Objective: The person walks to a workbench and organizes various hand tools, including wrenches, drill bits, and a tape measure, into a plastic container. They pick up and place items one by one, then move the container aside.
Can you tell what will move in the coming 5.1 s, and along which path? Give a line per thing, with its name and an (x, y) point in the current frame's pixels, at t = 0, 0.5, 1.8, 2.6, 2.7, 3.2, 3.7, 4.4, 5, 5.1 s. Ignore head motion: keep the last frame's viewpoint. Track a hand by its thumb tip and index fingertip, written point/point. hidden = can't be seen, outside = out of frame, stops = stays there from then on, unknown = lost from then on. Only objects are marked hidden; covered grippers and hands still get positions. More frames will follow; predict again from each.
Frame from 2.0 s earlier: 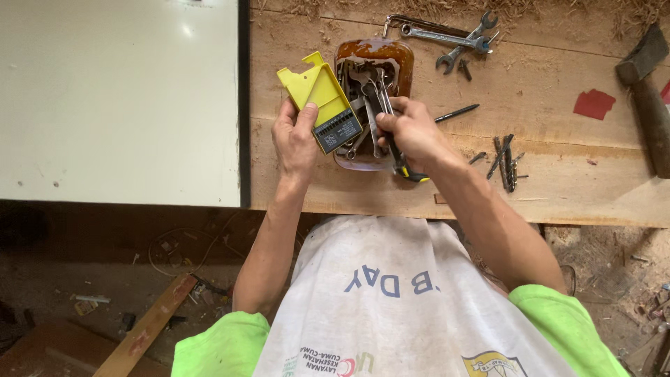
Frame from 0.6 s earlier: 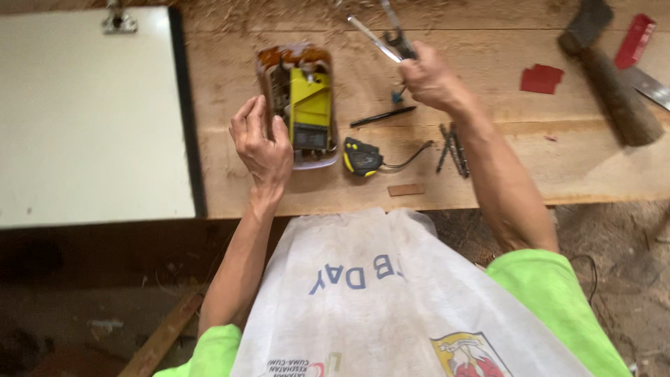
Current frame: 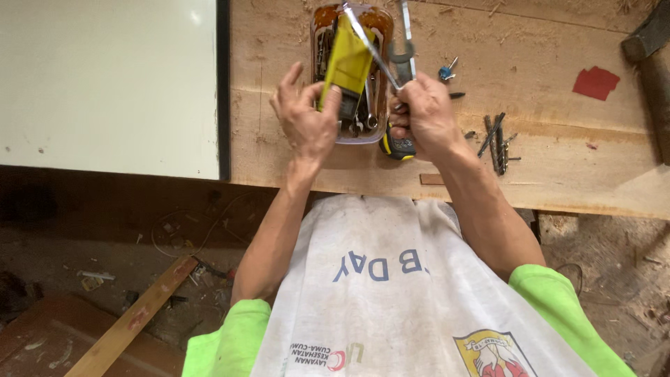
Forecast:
yellow drill bit case: (348, 65) (286, 48) (328, 66) (275, 77) (277, 76) (272, 77) (283, 86) (333, 104) (276, 77) (271, 77)
bunch of metal wrenches: (392, 52) (364, 58) (375, 73) (357, 52) (350, 52) (383, 72) (434, 76) (431, 66) (426, 57) (426, 57)
left hand: (337, 90)/(328, 94) (272, 79)/(276, 81) (308, 91)/(306, 85) (259, 106)/(259, 98) (260, 103)/(259, 95) (252, 102)/(256, 96) (256, 95)/(265, 101) (293, 115)/(303, 107) (252, 101)/(262, 97) (249, 99)/(258, 95)
right hand: (400, 92)/(400, 94) (350, 81)/(368, 93) (384, 146)/(395, 120) (336, 92)/(359, 30) (356, 96)/(357, 58) (382, 91)/(395, 49) (435, 80)/(454, 41) (433, 97)/(452, 72) (339, 87)/(338, 43) (339, 98)/(341, 49)

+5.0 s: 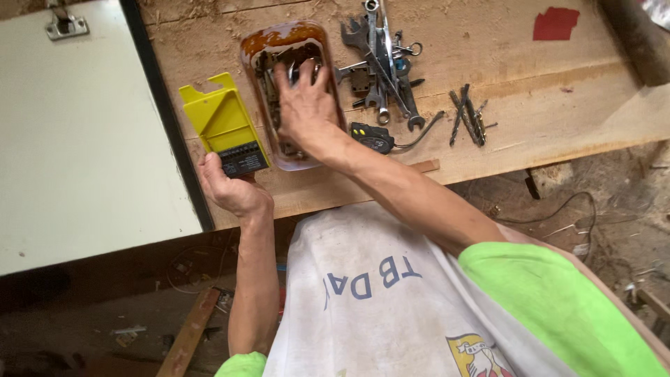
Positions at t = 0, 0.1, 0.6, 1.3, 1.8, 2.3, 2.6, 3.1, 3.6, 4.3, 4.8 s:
yellow drill bit case: (225, 126) (221, 126) (216, 105) (210, 102) (218, 80) (212, 81) (200, 91) (209, 86) (204, 92) (200, 102) (214, 90)
small wrenches bunched with a white tube: (298, 86) (299, 84) (305, 77) (322, 72) (265, 125) (241, 119) (238, 125) (242, 120) (238, 123) (232, 134) (247, 123)
left hand: (209, 155)/(218, 147) (206, 153)/(214, 145) (191, 135)/(199, 125) (225, 121)/(222, 105) (253, 107)/(241, 84) (257, 112)/(226, 89) (244, 112)/(217, 98) (257, 114)/(232, 102) (251, 118)/(225, 105) (244, 126)/(223, 116) (259, 117)/(235, 104)
right hand: (296, 105)/(280, 62) (299, 117)/(286, 67) (318, 99)/(303, 81) (334, 90)/(318, 76) (299, 137)/(240, 74) (307, 105)/(282, 24) (287, 122)/(259, 82) (295, 114)/(274, 101) (320, 97)/(314, 91) (294, 87)/(290, 90) (307, 109)/(297, 59)

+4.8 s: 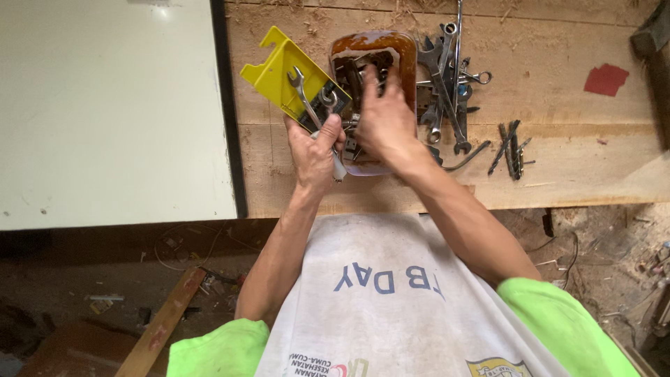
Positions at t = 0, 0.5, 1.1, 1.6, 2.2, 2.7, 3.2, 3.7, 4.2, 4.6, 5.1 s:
yellow drill bit case: (295, 84) (295, 82) (289, 79) (298, 85) (310, 92) (379, 105) (463, 123) (377, 96) (377, 94) (375, 100) (395, 108)
bunch of metal wrenches: (446, 82) (446, 82) (446, 82) (446, 82) (446, 82) (446, 82) (446, 82) (446, 82) (438, 71) (439, 70) (468, 82)
small wrenches bunched with a white tube: (320, 121) (313, 124) (315, 125) (326, 128) (326, 127) (356, 144) (399, 156) (356, 126) (381, 116) stops
small hex key: hidden hidden hidden hidden hidden (441, 134) (538, 157) stops
left hand: (336, 118)/(308, 100) (332, 113)/(305, 94) (331, 114)/(305, 101) (338, 122)/(313, 107) (346, 130)/(318, 115) (399, 146)/(374, 124) (457, 150)/(443, 141) (384, 121)/(363, 109) (372, 125)/(351, 98) (395, 147)/(392, 131) (374, 135)/(370, 126)
right hand: (372, 116)/(374, 67) (366, 126)/(356, 66) (384, 92)/(391, 92) (382, 93)/(385, 86) (382, 91)/(397, 102) (455, 144)/(451, 131) (582, 180)/(576, 177) (450, 107)/(450, 97) (413, 90)/(465, 56) (427, 98)/(463, 60) (465, 101)/(466, 96)

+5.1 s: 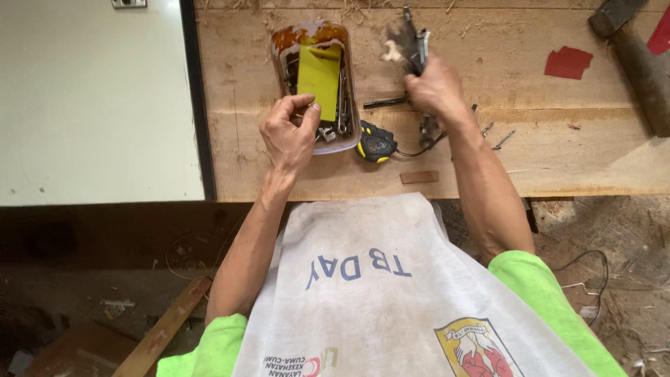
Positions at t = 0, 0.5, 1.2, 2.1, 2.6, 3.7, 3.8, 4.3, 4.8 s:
bunch of metal wrenches: (417, 65) (407, 95) (313, 91) (313, 91) (303, 76) (312, 84) stops
black and yellow tape measure: (375, 142) (375, 142) (375, 142) (438, 122) (416, 123) (416, 123) (416, 123) (416, 123) (411, 116)
black pen: (389, 103) (389, 103) (389, 103) (389, 103) (389, 103) (389, 103) (394, 77) (512, 114) (477, 132)
left hand: (314, 107)/(311, 99) (302, 94)/(297, 87) (330, 137)/(313, 106) (295, 100)/(274, 84) (299, 127)/(299, 84) (331, 122)/(284, 72) (331, 126)/(287, 74) (358, 132)/(351, 120) (325, 131)/(313, 118)
right hand: (413, 82)/(416, 78) (397, 100)/(401, 105) (392, 68)/(388, 64) (364, 111)/(378, 75) (323, 116)/(332, 87) (394, 83)/(392, 79) (403, 87)/(406, 65) (518, 124)/(510, 130) (406, 131)/(428, 99)

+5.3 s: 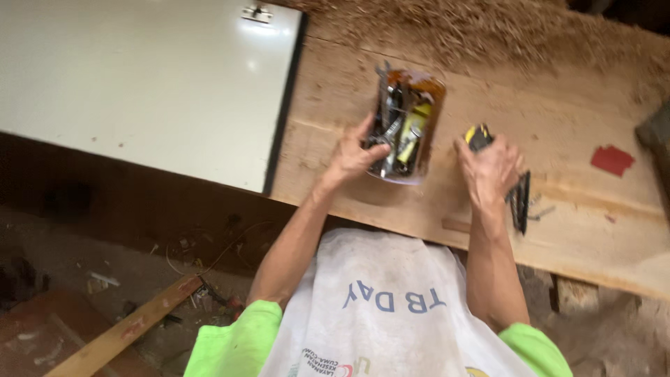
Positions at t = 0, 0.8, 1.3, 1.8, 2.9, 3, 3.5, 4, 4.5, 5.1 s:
orange-stained plastic container: (406, 126) (382, 163) (384, 240) (371, 140) (367, 106) stops
black and yellow tape measure: (479, 139) (472, 161) stops
black pen: (526, 199) (526, 199) (526, 199) (526, 199) (518, 201) (522, 202) (533, 204) (529, 198) (543, 211) (534, 208)
bunch of dark drill bits: (517, 204) (517, 204) (517, 204) (517, 204) (509, 197) (512, 199) (516, 202) (507, 192) (516, 206) (510, 197)
small hex key: (542, 214) (542, 214) (542, 214) (542, 214) (542, 214) (542, 214) (528, 217) (515, 220) (552, 228) hidden
left hand: (391, 147)/(374, 109) (357, 188)/(335, 149) (363, 274)/(335, 237) (356, 161)/(362, 155) (508, 211)/(507, 191) (509, 214)/(508, 194) (511, 229)/(516, 204) (490, 210)/(496, 198) (501, 237)/(506, 230) (496, 220)/(495, 209)
right hand: (454, 137)/(494, 136) (399, 203)/(390, 191) (410, 276)/(397, 247) (393, 187)/(401, 146) (534, 221)/(528, 210) (542, 228)/(539, 218) (530, 233)/(544, 213) (522, 234)/(526, 228) (551, 236)/(551, 238) (516, 228)/(515, 225)

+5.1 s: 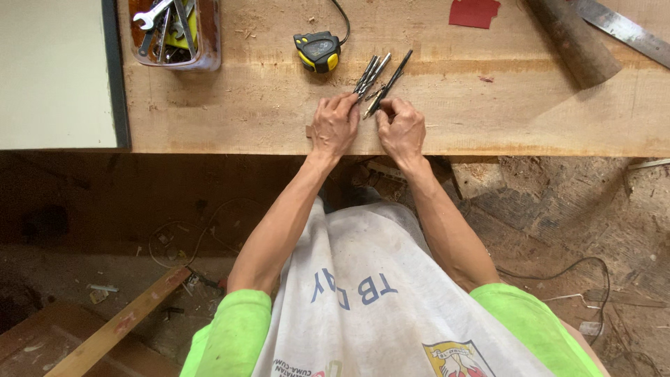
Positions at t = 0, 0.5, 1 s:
left hand: (358, 108)/(355, 97) (313, 134)/(311, 128) (209, 231)/(205, 228)
right hand: (381, 111)/(383, 109) (368, 118)/(377, 121) (263, 151)/(278, 152)

